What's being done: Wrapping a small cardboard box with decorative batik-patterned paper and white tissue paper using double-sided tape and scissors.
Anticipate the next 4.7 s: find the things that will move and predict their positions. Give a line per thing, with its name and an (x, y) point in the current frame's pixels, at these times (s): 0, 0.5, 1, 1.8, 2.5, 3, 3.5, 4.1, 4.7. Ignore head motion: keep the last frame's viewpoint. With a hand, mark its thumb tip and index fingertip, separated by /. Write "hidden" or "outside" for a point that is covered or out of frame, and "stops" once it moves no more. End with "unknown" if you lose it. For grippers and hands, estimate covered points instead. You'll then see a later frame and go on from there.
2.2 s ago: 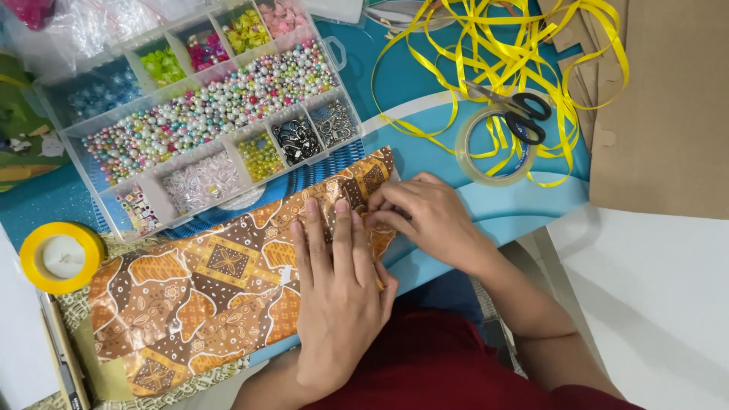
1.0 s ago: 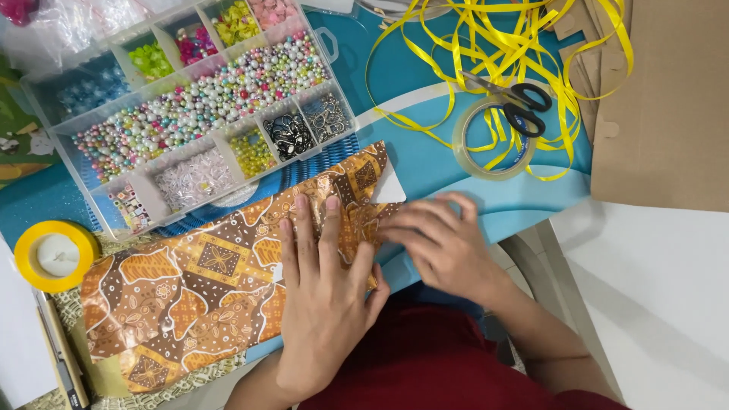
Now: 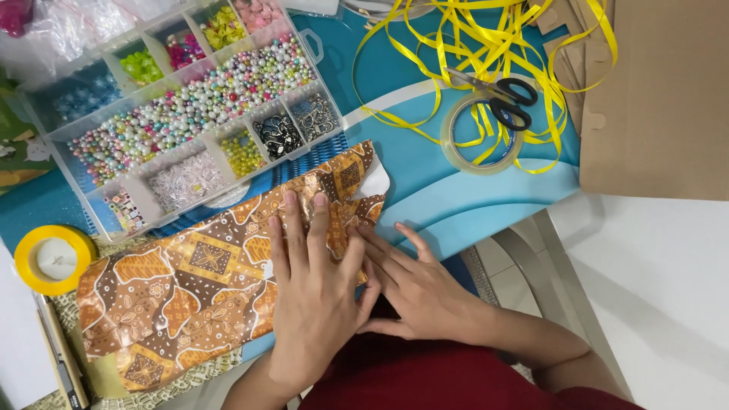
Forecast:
box wrapped in orange-brown batik paper: (226, 271) (225, 273) (225, 286) stops
left hand: (371, 262)/(353, 237) (368, 269)/(350, 245) (374, 286)/(358, 247) (380, 280)/(352, 251) (379, 278)/(351, 250) (380, 276)/(356, 237) (380, 276)/(355, 242) (384, 277)/(341, 218) (392, 275)/(354, 243)
right hand: (351, 327)/(349, 249) (355, 297)/(353, 221) (379, 299)/(365, 265) (333, 186)/(336, 184) (348, 194)/(349, 189) (342, 205)/(346, 201) (347, 218)/(356, 215) (348, 233)/(369, 240) (388, 256)/(360, 250)

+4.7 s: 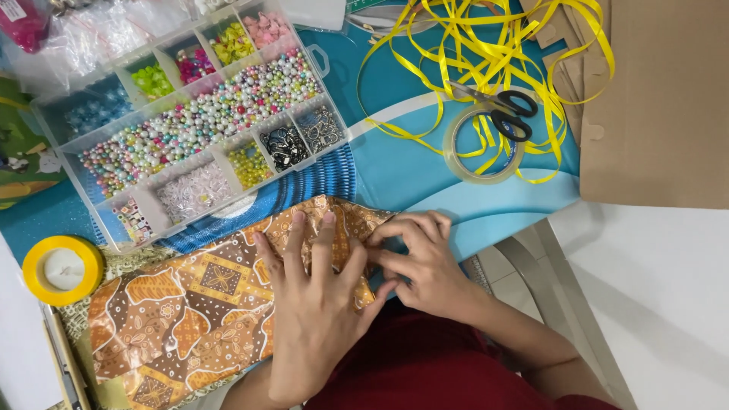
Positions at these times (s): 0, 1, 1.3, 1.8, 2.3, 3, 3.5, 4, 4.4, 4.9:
left hand: (395, 280)/(358, 248) (389, 274)/(357, 250) (390, 279)/(358, 248) (389, 274)/(362, 252) (388, 273)/(363, 258) (385, 272)/(362, 243) (384, 275)/(369, 248) (379, 273)/(367, 250) stops
right hand: (391, 261)/(363, 256) (368, 238)/(353, 225) (371, 251)/(351, 233) (378, 253)/(353, 224) (363, 261)/(339, 214) (368, 260)/(349, 214) (390, 232)/(386, 209) (398, 221)/(387, 217) (381, 241)/(371, 192) (387, 267)/(389, 217)

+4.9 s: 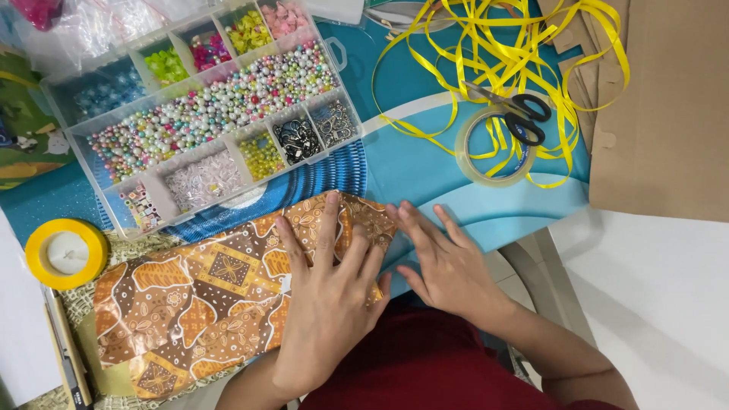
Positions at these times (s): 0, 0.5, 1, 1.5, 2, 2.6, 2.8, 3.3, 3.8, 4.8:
box wrapped in orange-brown batik paper: (237, 285) (239, 281) (235, 286) (234, 286) (230, 285) (228, 287) (227, 288) (222, 290) (209, 317) (209, 322)
clear tape roll with blue core: (496, 147) (496, 147) (496, 147) (496, 147) (496, 147) (496, 147) (496, 147) (489, 149) (470, 173) (375, 289)
left hand: (387, 270)/(378, 243) (399, 299)/(368, 224) (373, 300)/(361, 222) (367, 305)/(354, 220) (355, 277)/(337, 209) (353, 276)/(339, 213) (358, 290)/(344, 216) (407, 319)/(339, 219) (420, 326)/(363, 238) (404, 349)/(332, 266)
right hand: (395, 263)/(401, 213) (369, 220)/(387, 212) (386, 219)/(396, 214) (377, 233)/(396, 199) (374, 265)/(375, 232) (363, 311)/(370, 279) (382, 287)/(372, 268) (463, 180)/(474, 165) (476, 234)/(482, 213) (403, 312)/(396, 309)

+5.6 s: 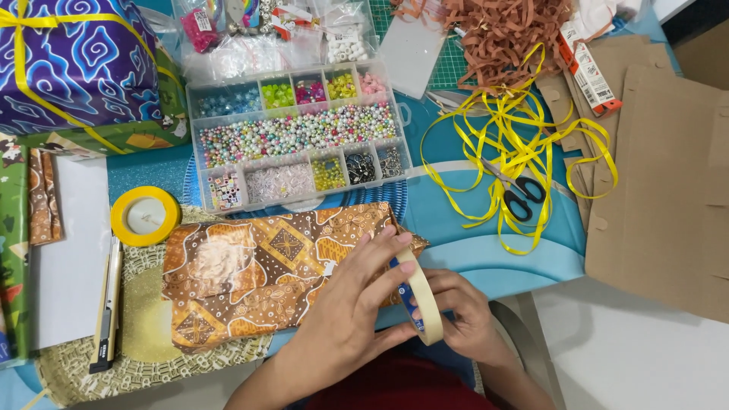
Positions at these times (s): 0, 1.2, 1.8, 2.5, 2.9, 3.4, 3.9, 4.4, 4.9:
clear tape roll with blue core: (416, 295) (411, 297) (415, 301) (408, 294) (407, 289) (421, 344) (416, 368) (410, 368) (406, 362)
left hand: (423, 324)/(412, 267) (404, 315)/(429, 285) (413, 321)/(432, 288) (414, 315)/(436, 288) (403, 312)/(434, 276) outside/(426, 287) outside/(445, 307) outside/(451, 314) (413, 377)/(437, 311)
right hand: (417, 319)/(416, 311) (442, 335)/(451, 319) (443, 338)/(452, 326) (442, 333)/(449, 319) (437, 306)/(437, 288) (438, 310)/(433, 299) (464, 304)/(453, 302) (464, 263)/(453, 254) (517, 215)/(527, 189)

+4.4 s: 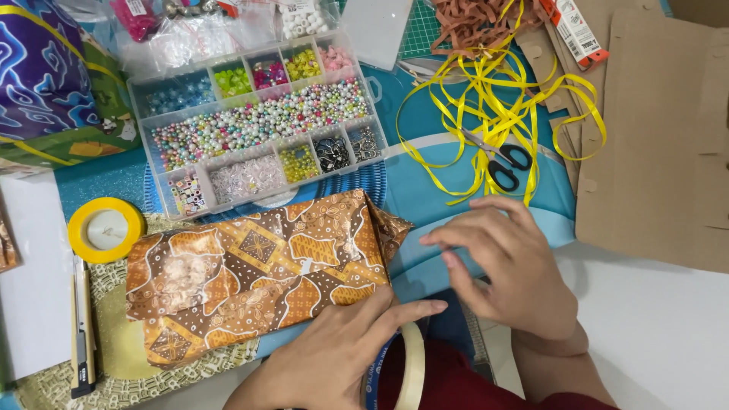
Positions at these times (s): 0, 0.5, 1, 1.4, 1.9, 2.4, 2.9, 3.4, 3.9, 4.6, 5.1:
clear tape roll with blue core: (394, 369) (384, 363) (379, 363) (375, 365) (375, 366) (381, 369) (384, 363) (439, 317) (514, 163) stops
black-handled scissors: (498, 157) (501, 161) (564, 133) (483, 314) (470, 319) (466, 317) (484, 204) (499, 168) stops
left hand: outside/(439, 301) (403, 371)/(425, 298) (405, 399)/(421, 293) outside/(414, 290) outside/(414, 291) outside/(419, 296) outside/(394, 273) (459, 384)/(402, 281) (438, 321)/(416, 246) (429, 298)/(419, 257) (406, 324)/(364, 238)
right hand: (446, 250)/(433, 240) (505, 185)/(513, 157) (567, 163)/(586, 123) (500, 356)/(477, 300) (488, 360)/(464, 307) (485, 325)/(459, 306) (483, 233)/(486, 199) (449, 303)/(421, 231) (537, 145)/(545, 136) (428, 269)/(426, 264) (424, 231)/(425, 191)

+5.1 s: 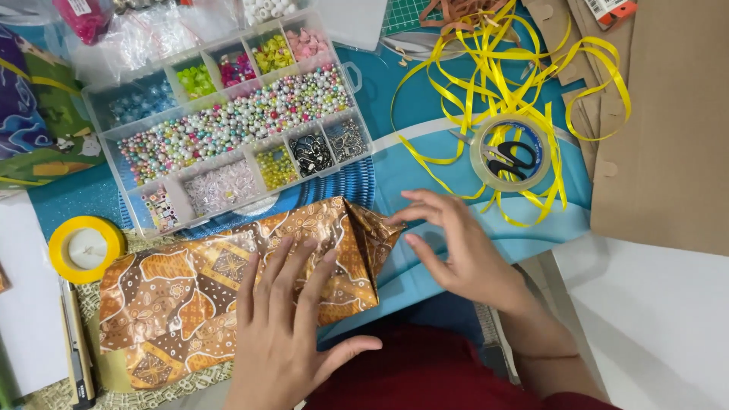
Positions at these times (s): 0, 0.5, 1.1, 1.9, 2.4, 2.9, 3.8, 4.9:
box wrapped in orange-brown batik paper: (237, 285) (225, 288) (228, 288) (224, 294) (228, 285) (224, 284) (228, 280) (230, 282)
left hand: (386, 344)/(332, 256) (390, 308)/(356, 249) (389, 280)/(358, 250) (379, 298)/(344, 245) (372, 310)/(346, 258) (351, 320)/(370, 304) (385, 314)/(365, 293) (385, 315)/(368, 293)
right hand: (405, 238)/(405, 193) (376, 265)/(366, 242) (390, 236)/(389, 211) (393, 267)/(389, 265) (375, 272)/(373, 269) (353, 267)/(349, 251) (379, 269)/(380, 271) (361, 273)/(373, 268)

